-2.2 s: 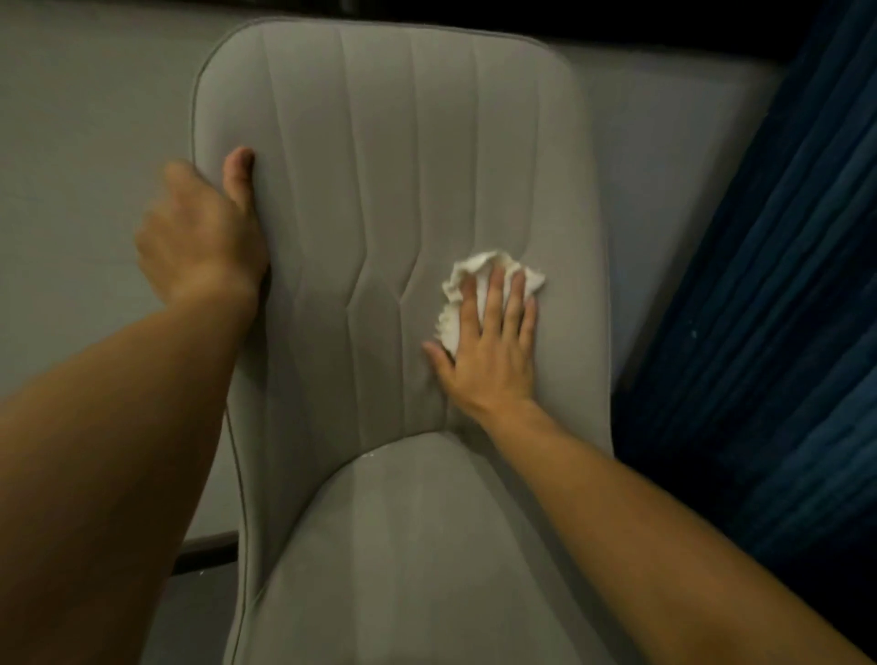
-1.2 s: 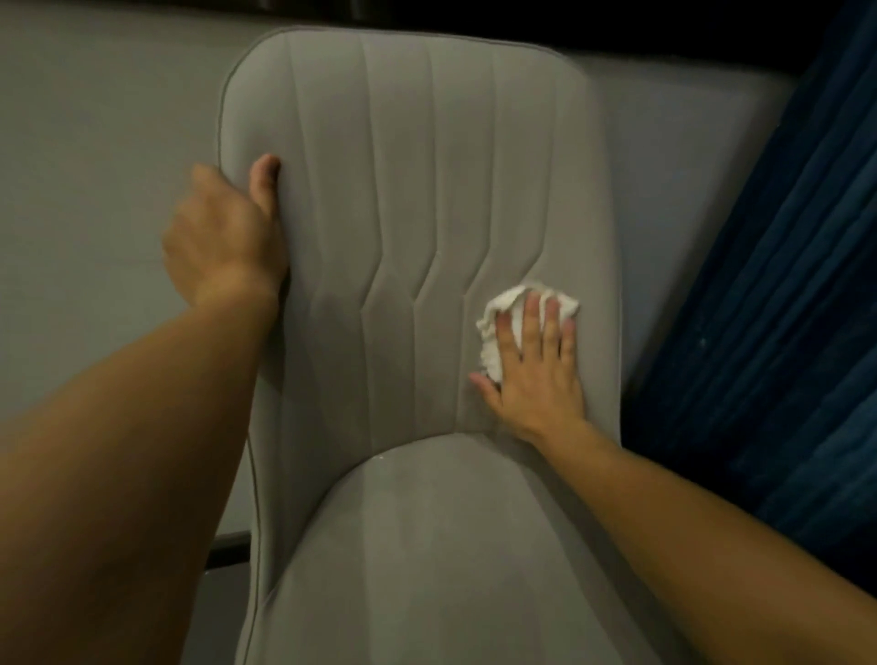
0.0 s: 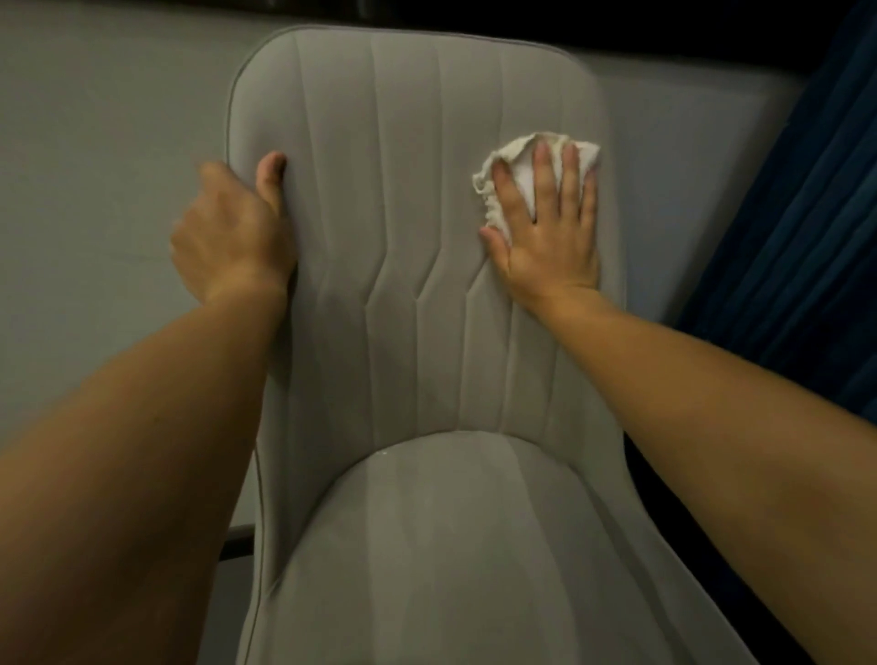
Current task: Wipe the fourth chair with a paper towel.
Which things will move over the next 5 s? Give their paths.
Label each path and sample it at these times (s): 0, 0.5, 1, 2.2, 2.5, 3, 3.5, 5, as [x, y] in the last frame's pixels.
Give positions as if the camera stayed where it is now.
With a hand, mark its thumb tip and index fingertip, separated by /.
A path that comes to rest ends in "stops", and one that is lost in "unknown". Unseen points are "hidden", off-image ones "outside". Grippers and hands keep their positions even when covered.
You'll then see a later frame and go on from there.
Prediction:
white paper towel: [534, 178] [488, 364] [490, 481] [457, 465] [431, 460] [379, 470] [436, 452] [468, 490]
left hand: [266, 153]/[223, 190] [272, 152]/[226, 189] [263, 227]/[220, 263] [446, 660]/[380, 576] [436, 645]/[389, 565] [428, 645]/[383, 576] [419, 648]/[382, 575] [419, 646]/[369, 574]
right hand: [488, 228]/[503, 167] [485, 399]/[477, 365] [488, 475]/[488, 482] [463, 463]/[468, 447] [429, 487]/[435, 444] [355, 506]/[352, 463] [413, 482]/[416, 444] [447, 528]/[448, 481]

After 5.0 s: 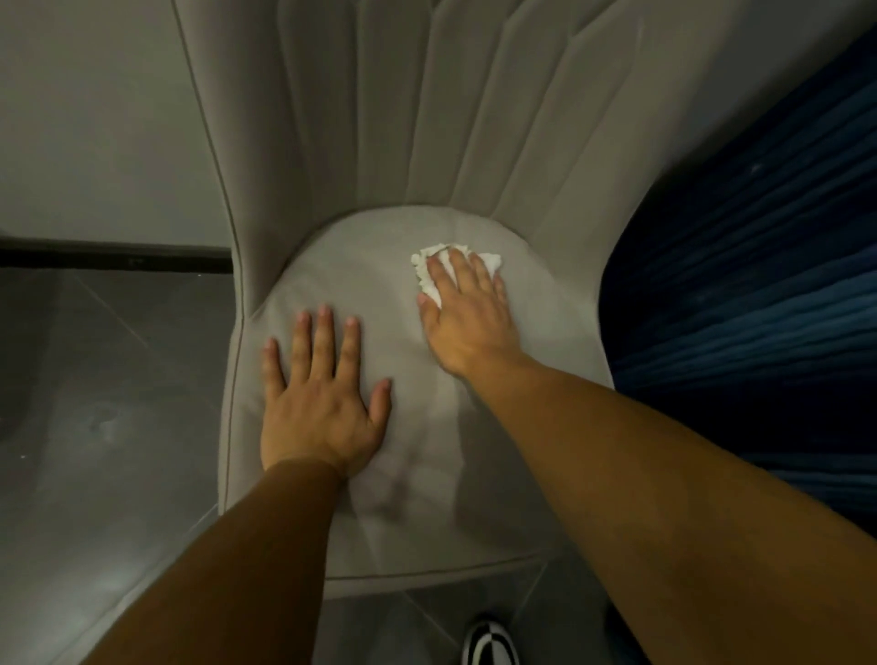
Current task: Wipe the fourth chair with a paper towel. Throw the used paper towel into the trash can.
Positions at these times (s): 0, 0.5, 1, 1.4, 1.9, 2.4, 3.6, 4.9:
white paper towel: [449, 269] [445, 383] [432, 269] hidden hidden hidden hidden hidden
left hand: [383, 377]/[347, 320] [385, 449]/[319, 371] outside unknown
right hand: [423, 297]/[432, 256] [426, 412]/[427, 378] [427, 281]/[454, 253] unknown

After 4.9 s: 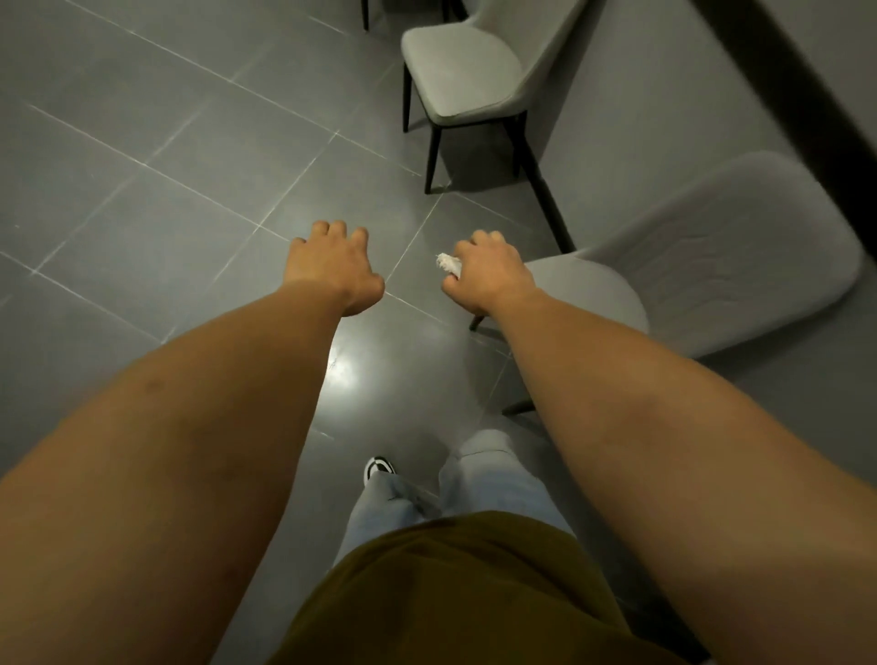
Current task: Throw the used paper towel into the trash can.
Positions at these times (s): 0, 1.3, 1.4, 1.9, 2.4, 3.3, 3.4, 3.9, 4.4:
white paper towel: [451, 266] outside outside outside outside outside outside outside outside
left hand: [374, 271]/[356, 236] outside outside outside outside outside outside outside outside
right hand: [449, 273]/[461, 256] outside outside outside outside outside outside outside outside

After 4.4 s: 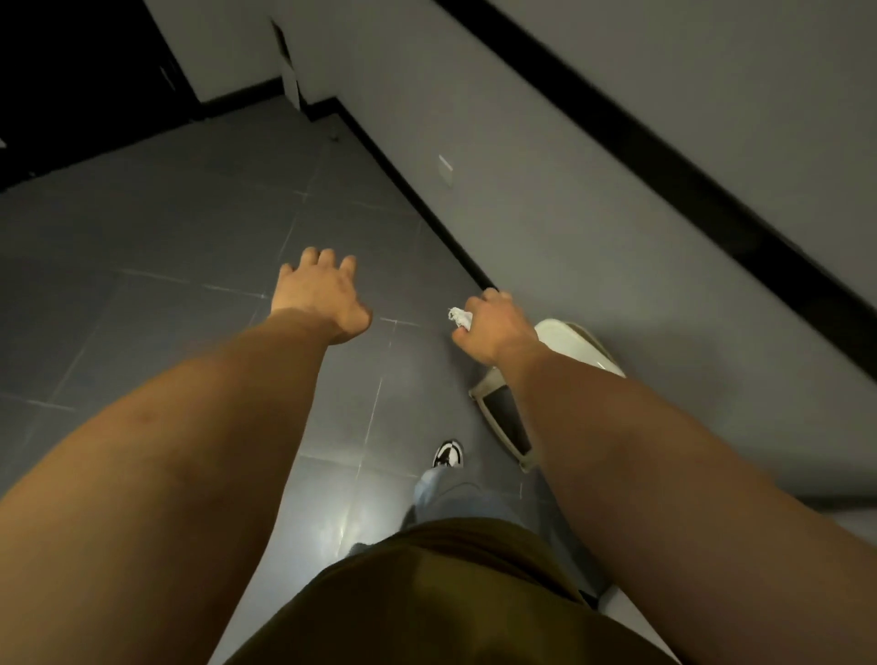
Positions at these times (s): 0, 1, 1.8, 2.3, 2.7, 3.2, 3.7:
white paper towel: [462, 318] [681, 271] [714, 266] [676, 242] [616, 282] [604, 340] [597, 366]
left hand: [362, 303]/[346, 267] [618, 216]/[648, 193] [641, 207]/[668, 177] [606, 194]/[630, 164] [559, 243]/[580, 223] [550, 318]/[572, 295] [563, 351]/[580, 331]
right hand: [459, 326]/[470, 313] [670, 267]/[693, 279] [708, 264]/[730, 270] [670, 240]/[690, 244] [610, 281]/[626, 287] [599, 340]/[608, 347] [591, 365]/[603, 365]

